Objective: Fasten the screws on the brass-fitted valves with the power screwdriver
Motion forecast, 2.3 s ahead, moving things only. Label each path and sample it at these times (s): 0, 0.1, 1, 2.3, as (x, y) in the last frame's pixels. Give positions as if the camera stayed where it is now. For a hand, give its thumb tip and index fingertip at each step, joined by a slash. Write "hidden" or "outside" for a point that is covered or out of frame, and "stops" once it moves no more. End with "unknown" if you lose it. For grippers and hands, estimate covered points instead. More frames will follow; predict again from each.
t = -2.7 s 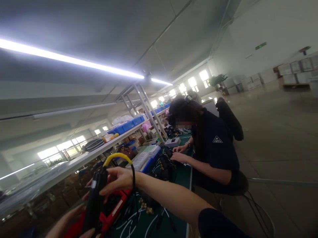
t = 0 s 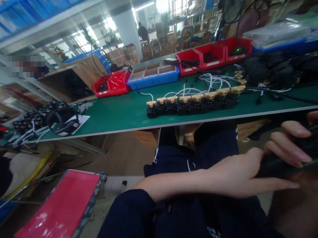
black power screwdriver: (306, 147) (305, 148) (306, 136) outside
left hand: (307, 191)/(276, 162) (305, 191)/(276, 161) (301, 188)/(266, 157) (288, 183)/(273, 167)

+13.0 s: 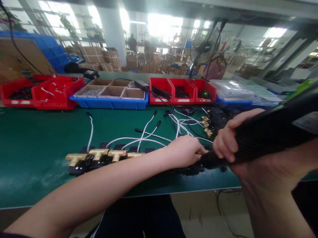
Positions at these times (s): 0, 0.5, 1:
black power screwdriver: hidden (265, 136) (259, 140)
left hand: (201, 156)/(206, 160) (191, 162)/(193, 161) (193, 163)/(194, 161)

